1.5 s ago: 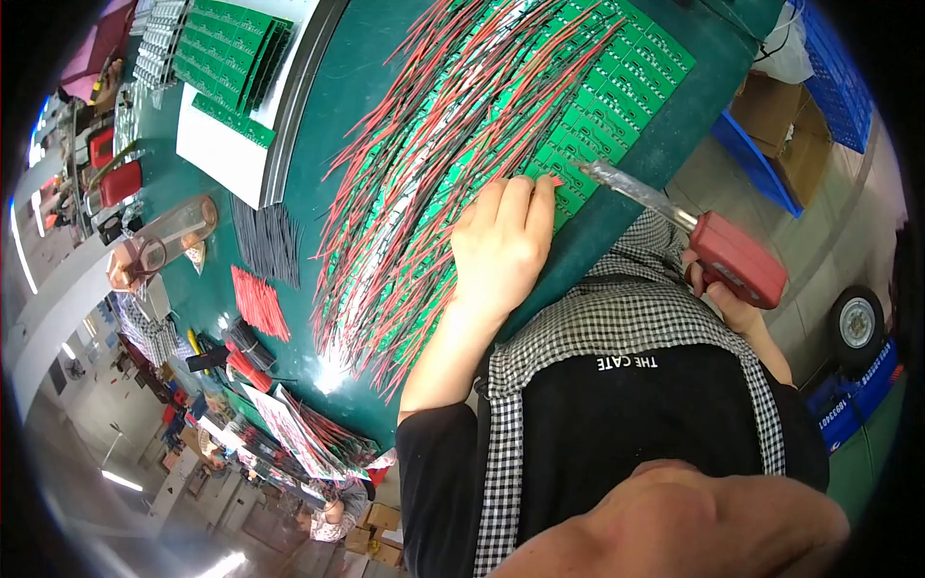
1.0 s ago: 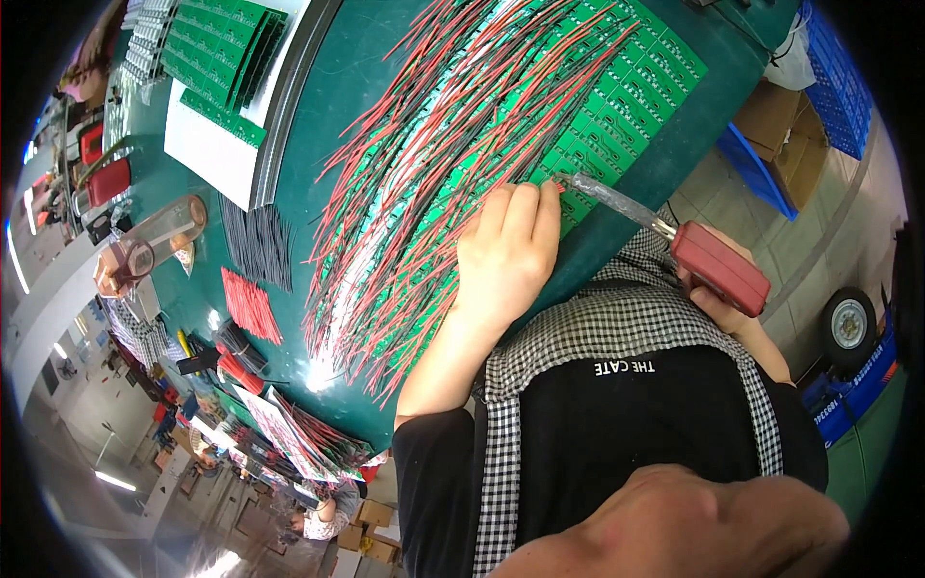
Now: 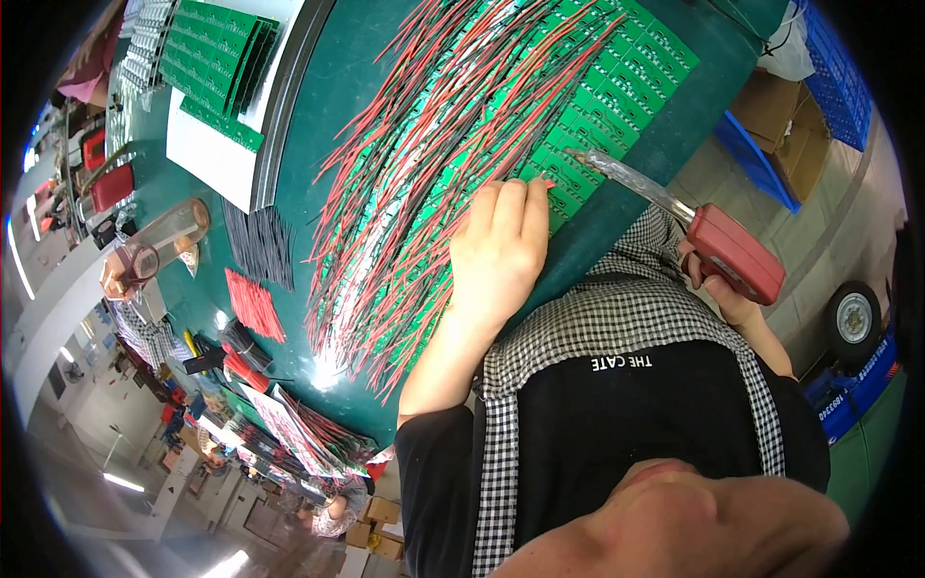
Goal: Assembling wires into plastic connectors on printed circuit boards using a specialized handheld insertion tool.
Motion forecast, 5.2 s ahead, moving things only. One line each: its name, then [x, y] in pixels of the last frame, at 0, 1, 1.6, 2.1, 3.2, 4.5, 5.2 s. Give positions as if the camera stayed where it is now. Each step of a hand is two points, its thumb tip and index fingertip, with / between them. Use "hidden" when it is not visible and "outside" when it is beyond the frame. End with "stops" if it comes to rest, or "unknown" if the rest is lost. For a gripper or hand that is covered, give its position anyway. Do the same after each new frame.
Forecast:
red soldering gun: [733, 253] [713, 259] [745, 245] [731, 238] [745, 239] [751, 240] [759, 234]
small bunch of red wires: [549, 184] [556, 164] [562, 163] [571, 146] [581, 134] [583, 132] [595, 115]
left hand: [536, 206]/[536, 183] [540, 195]/[548, 165] [541, 185]/[551, 159] [552, 177]/[566, 148] [560, 162]/[576, 134] [568, 161]/[576, 132] [579, 142]/[590, 118]
right hand: [701, 285]/[695, 209] [685, 282]/[694, 212] [721, 276]/[705, 218] [704, 268]/[701, 195] [719, 267]/[713, 194] [719, 271]/[717, 195] [730, 262]/[726, 189]

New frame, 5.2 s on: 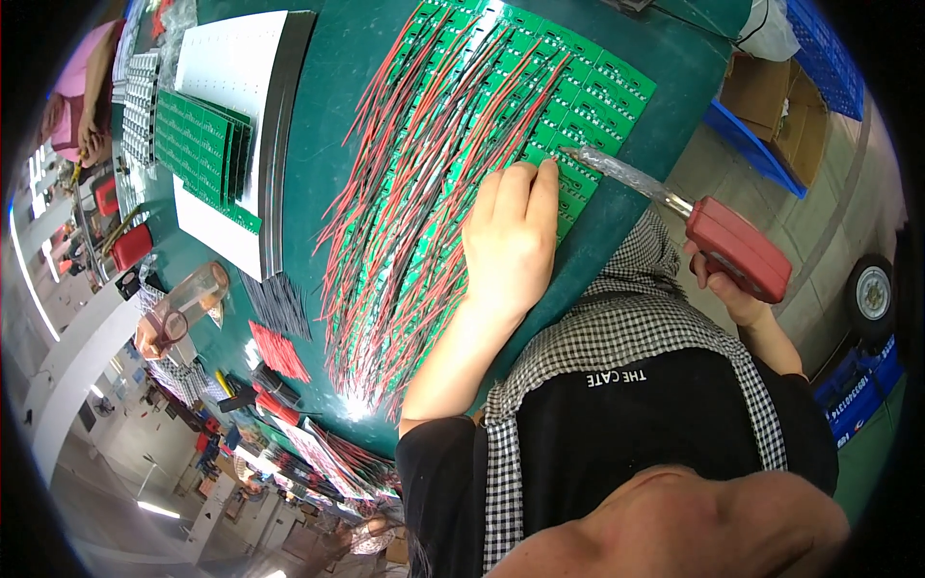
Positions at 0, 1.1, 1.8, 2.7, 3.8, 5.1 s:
red soldering gun: [736, 249] [753, 243] [743, 241] [778, 250] [808, 222] [772, 215]
right hand: [706, 282]/[699, 206] [719, 281]/[715, 207] [712, 274]/[707, 197] [747, 274]/[748, 221] [778, 232]/[781, 193] [742, 234]/[743, 188]

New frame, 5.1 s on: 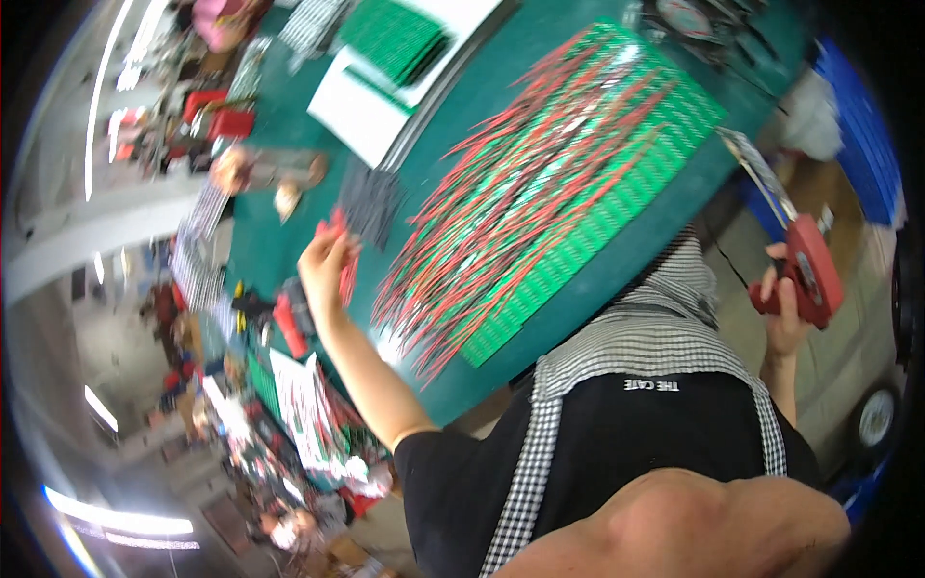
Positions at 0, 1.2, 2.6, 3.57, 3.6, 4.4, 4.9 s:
red soldering gun: [812, 266] [717, 227] [785, 227] [775, 238] [779, 239] [794, 230] [790, 225]
small bunch of red wires: [340, 236] [650, 239] [668, 132] [662, 135] [667, 134] [666, 137] [671, 125]
left hand: [345, 231]/[346, 226] [660, 240]/[663, 244] [656, 151]/[664, 131] [646, 154]/[656, 134] [649, 153]/[659, 133] [651, 152]/[661, 133] [661, 132]/[664, 125]
right hand: [787, 279]/[792, 242] [709, 248]/[723, 184] [767, 241]/[760, 201] [751, 255]/[755, 203] [753, 257]/[758, 203] [772, 243]/[767, 202] [771, 237]/[766, 197]

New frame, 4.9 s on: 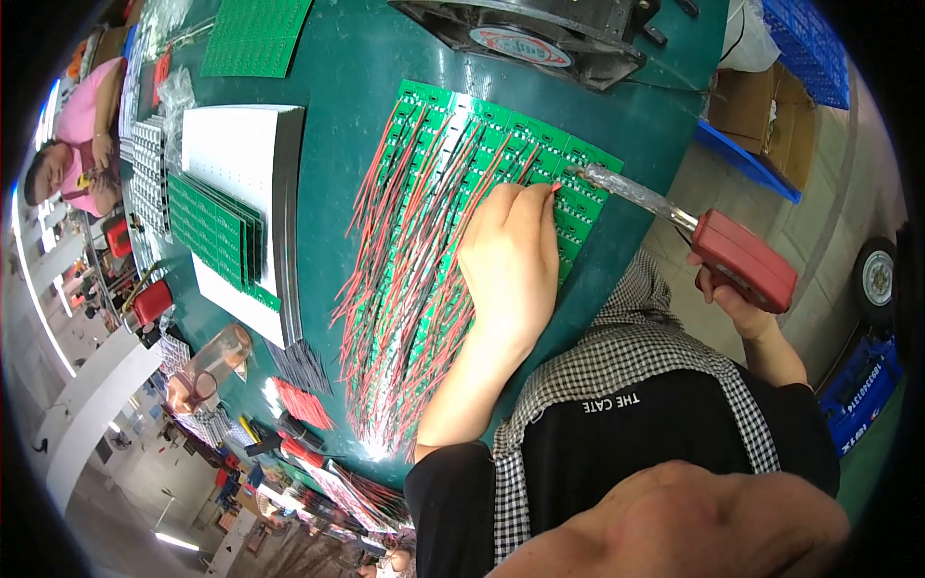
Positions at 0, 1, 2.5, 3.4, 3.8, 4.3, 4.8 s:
red soldering gun: [741, 260] [734, 270] [745, 262] [766, 337] [672, 365] [627, 422] [628, 407]
small bunch of red wires: [555, 188] [561, 185] [575, 163] [516, 278] [377, 345] [310, 376] hidden
left hand: [543, 205]/[544, 193] [547, 220]/[556, 190] [564, 194]/[569, 162] [504, 296]/[503, 289] [435, 418]/[431, 418] [308, 376]/[303, 374] [317, 324]/[303, 323]
right hand: [714, 294]/[706, 213] [702, 300]/[708, 229] [713, 290]/[717, 213] [726, 357]/[729, 295] [647, 392]/[645, 328] [599, 430]/[603, 377] [599, 417]/[602, 364]

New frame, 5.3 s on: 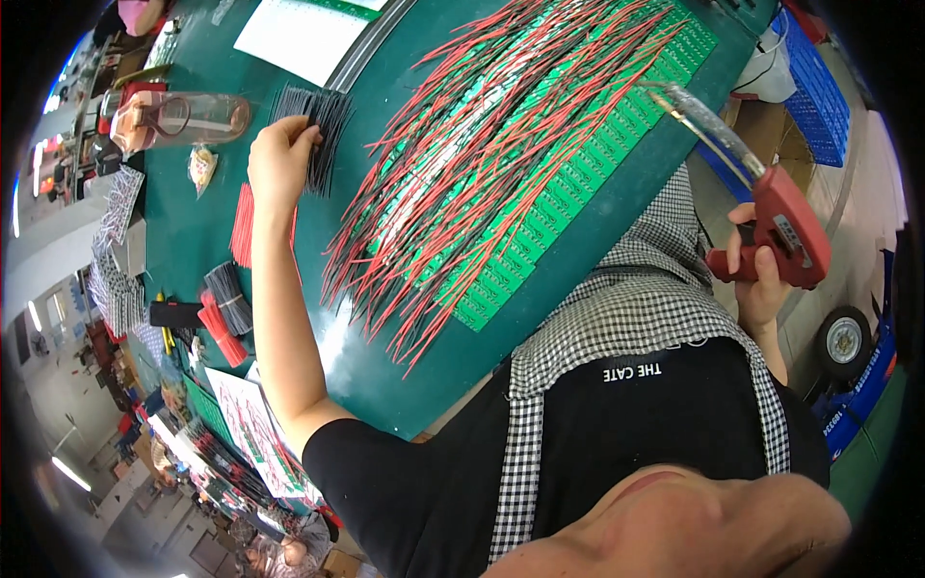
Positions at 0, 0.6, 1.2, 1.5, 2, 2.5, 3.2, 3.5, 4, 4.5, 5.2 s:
red soldering gun: [789, 224] [788, 214] [789, 213] [782, 212] [642, 254] [643, 105] [530, 88] [586, 90] [676, 264] [619, 191] [650, 254]
green circuit board panel with attached wires: [528, 144] [528, 144] [528, 144] [528, 144] [528, 144] [513, 141] [504, 152] [497, 165] [482, 193] [488, 184] [472, 206]
small bunch of black wires: [317, 133] [313, 132] [304, 133] [327, 143] [562, 292] [517, 312] [512, 314] [507, 328] [476, 306] [475, 311] [473, 317]
left hand: [312, 130]/[308, 118] [315, 118]/[314, 112] [310, 112]/[310, 111] [320, 131]/[321, 121] [592, 269]/[602, 265] [510, 320]/[516, 310] [495, 325]/[502, 309] [495, 333]/[496, 320] [464, 325]/[465, 305] [450, 320]/[452, 305] [462, 330]/[461, 316]
right hand: [763, 250]/[758, 191] [766, 239]/[762, 187] [765, 240]/[762, 186] [759, 238]/[756, 183] [642, 246]/[639, 195] [676, 133]/[620, 117] [564, 99]/[515, 117] [619, 116]/[554, 118] [652, 304]/[627, 241] [634, 231]/[577, 200] [629, 304]/[600, 237]

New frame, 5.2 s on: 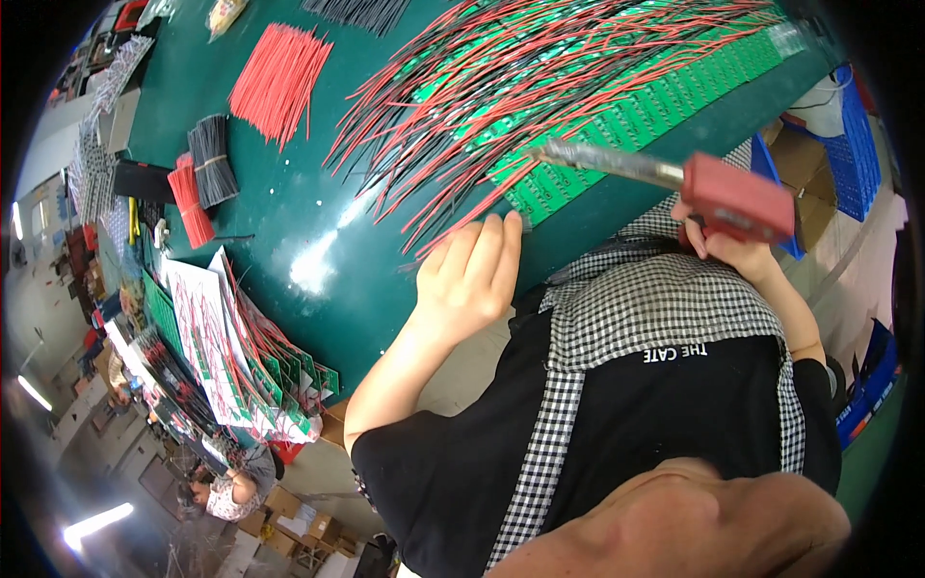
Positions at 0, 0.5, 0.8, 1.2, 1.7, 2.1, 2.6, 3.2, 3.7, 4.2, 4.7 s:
red soldering gun: [737, 198] [705, 231] [711, 229] [709, 235] [704, 238] [721, 228] [720, 225] [713, 228] [729, 223] stops
small bunch of black wires: [522, 223] [514, 212] [516, 211] [524, 216] [522, 212] [520, 215] [430, 274] [433, 273] [434, 275] [444, 256] [444, 257]
left hand: [502, 237]/[509, 217] [488, 233]/[503, 210] [487, 233]/[503, 211] [493, 241]/[508, 217] [492, 239]/[507, 215] [489, 240]/[504, 217] [515, 228]/[523, 203] [514, 229]/[523, 201] [514, 232]/[519, 202] [530, 217]/[539, 191] [526, 221]/[539, 189]
right hand: [709, 245]/[682, 169] [681, 274]/[667, 192] [688, 270]/[669, 190] [681, 275]/[670, 198] [676, 270]/[672, 199] [694, 271]/[674, 189] [697, 268]/[679, 191] [689, 267]/[679, 193] [705, 262]/[687, 183] [703, 259]/[683, 184] [704, 263]/[689, 190]

